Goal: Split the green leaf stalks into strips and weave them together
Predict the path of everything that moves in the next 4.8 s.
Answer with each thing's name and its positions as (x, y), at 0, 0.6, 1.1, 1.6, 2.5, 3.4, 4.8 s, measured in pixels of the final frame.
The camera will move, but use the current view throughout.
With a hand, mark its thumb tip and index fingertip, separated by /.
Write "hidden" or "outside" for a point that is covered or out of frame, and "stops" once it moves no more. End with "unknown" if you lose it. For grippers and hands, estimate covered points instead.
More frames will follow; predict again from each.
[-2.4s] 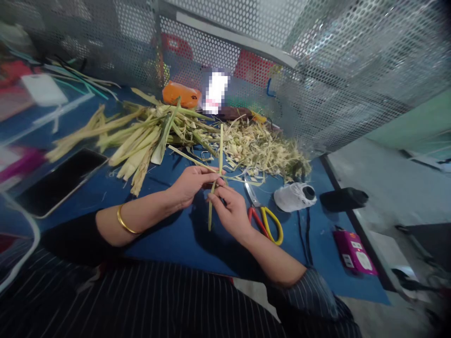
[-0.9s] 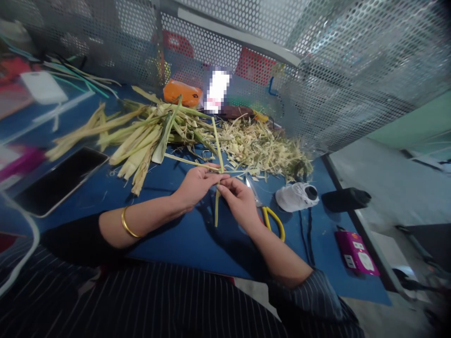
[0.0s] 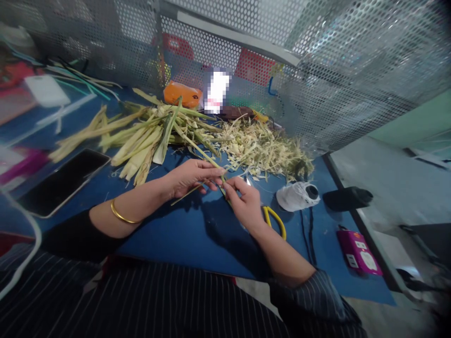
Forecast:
woven green leaf strips: (221, 174) (220, 175) (222, 184) (223, 189) (219, 178) (222, 180) (227, 184)
left hand: (225, 175)/(222, 177) (221, 174)/(223, 172) (226, 182)/(226, 181) (227, 191)/(225, 202) (222, 179)/(223, 181) (226, 183)/(229, 181) (230, 194)/(230, 198)
right hand: (226, 185)/(226, 194) (231, 181)/(228, 178) (229, 184)/(222, 187) (232, 182)/(231, 176) (222, 195)/(216, 190) (233, 181)/(230, 186) (232, 181)/(234, 189)

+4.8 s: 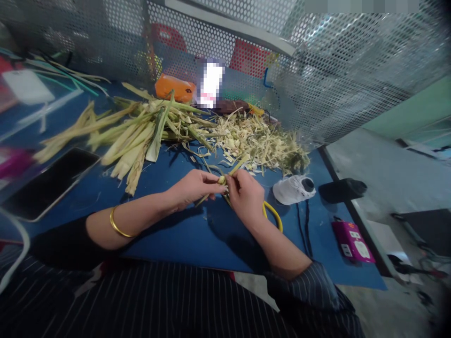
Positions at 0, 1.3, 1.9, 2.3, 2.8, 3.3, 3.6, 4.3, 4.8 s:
woven green leaf strips: (223, 180) (219, 174) (218, 175) (220, 177) (220, 176) (220, 181) (219, 185) (213, 175) (217, 171)
left hand: (226, 190)/(226, 194) (218, 174)/(215, 174) (220, 177)/(219, 174) (222, 182)/(221, 183) (221, 183)/(219, 178) (220, 185)/(222, 187) (220, 190)/(222, 192) (216, 169)/(212, 169) (218, 172)/(216, 172)
right hand: (228, 177)/(229, 185) (227, 179)/(226, 191) (223, 180)/(222, 188) (222, 180)/(227, 176) (225, 179)/(227, 184) (224, 181)/(224, 175) (222, 179)/(222, 182) (229, 182)/(223, 178) (230, 175)/(232, 185)

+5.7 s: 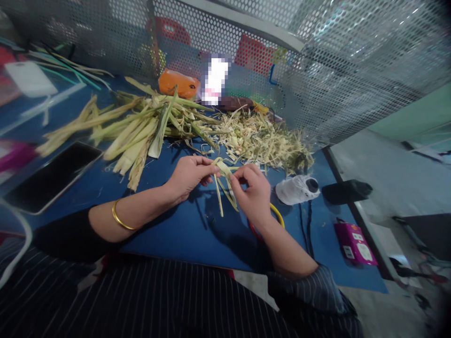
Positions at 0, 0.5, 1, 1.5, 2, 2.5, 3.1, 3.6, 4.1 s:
woven green leaf strips: (220, 169) (223, 175) (224, 181) (227, 196) (227, 192) (224, 185) (221, 176) (219, 173) (218, 176)
left hand: (223, 168)/(218, 170) (225, 182)/(222, 182) (222, 189)/(223, 194) (228, 204)/(220, 210) (233, 203)/(221, 211) (232, 192)/(223, 201) (227, 179)/(222, 186) (228, 181)/(224, 183) (225, 179)/(224, 180)
right hand: (234, 176)/(237, 186) (229, 177)/(232, 184) (225, 177)/(229, 181) (248, 164)/(249, 171) (240, 167)/(242, 171) (235, 171)/(234, 169) (236, 172)/(234, 167) (214, 190)/(211, 187) (210, 204)/(208, 206)

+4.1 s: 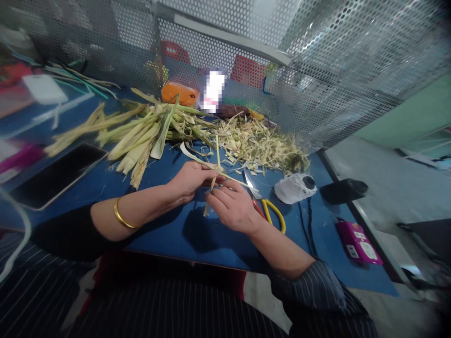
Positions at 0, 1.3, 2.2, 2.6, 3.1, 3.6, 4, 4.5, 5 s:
woven green leaf strips: (218, 173) (225, 179) (223, 190) (227, 196) (222, 176) (226, 185) (223, 189) (227, 197) (227, 183)
left hand: (224, 175)/(224, 176) (231, 177)/(226, 188) (235, 200)/(228, 212) (236, 212)/(222, 221) (228, 167)/(229, 183) (232, 188)/(229, 196) (230, 195)/(218, 208) (231, 209)/(227, 217) (231, 180)/(226, 192)
right hand: (211, 199)/(208, 203) (231, 171)/(233, 179) (220, 182)/(224, 188) (224, 180)/(231, 190) (249, 159)/(242, 173) (233, 168)/(233, 182) (222, 181)/(221, 184) (224, 183)/(228, 193) (234, 167)/(235, 178)

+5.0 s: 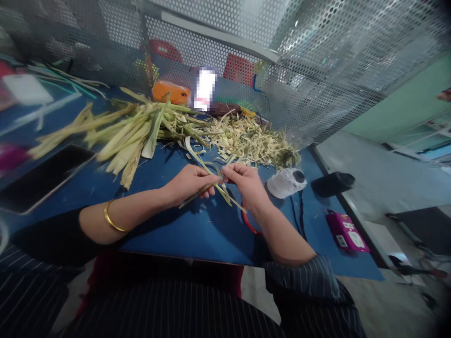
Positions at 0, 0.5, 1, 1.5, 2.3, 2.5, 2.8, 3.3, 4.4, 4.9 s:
woven green leaf strips: (218, 180) (220, 183) (213, 162) (211, 166) (213, 167) (212, 169) (213, 175) (219, 193) (219, 178) (215, 165)
left hand: (222, 176)/(218, 189) (225, 182)/(223, 190) (219, 166)/(219, 161) (218, 170)/(218, 164) (220, 169)/(215, 174) (218, 169)/(212, 176) (220, 171)/(210, 184) (221, 196)/(208, 205) (223, 179)/(221, 186) (219, 168)/(220, 166)
right hand: (225, 164)/(226, 175) (225, 165)/(226, 174) (211, 178)/(212, 184) (210, 183)/(212, 194) (217, 182)/(219, 195) (214, 186)/(216, 197) (234, 168)/(227, 170) (218, 175)/(223, 183) (225, 167)/(226, 177) (244, 161)/(239, 168)

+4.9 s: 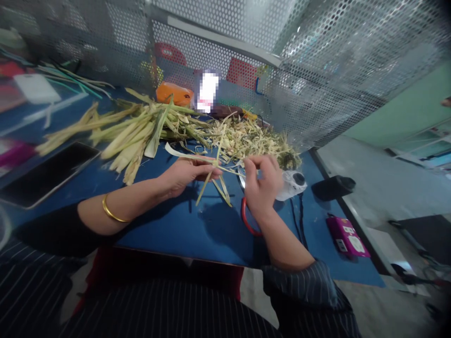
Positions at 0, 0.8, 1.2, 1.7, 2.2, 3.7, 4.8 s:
left hand: (220, 168)/(221, 167) (218, 171)/(218, 165) (214, 167)/(216, 160) (215, 159)/(212, 161) (217, 163)/(223, 163) (218, 172)/(221, 171) (217, 164)/(222, 166)
right hand: (244, 162)/(239, 168) (209, 186)/(213, 198) (211, 183)/(212, 191) (222, 175)/(221, 178) (212, 177)/(215, 187) (222, 174)/(219, 180) (223, 173)/(221, 177)

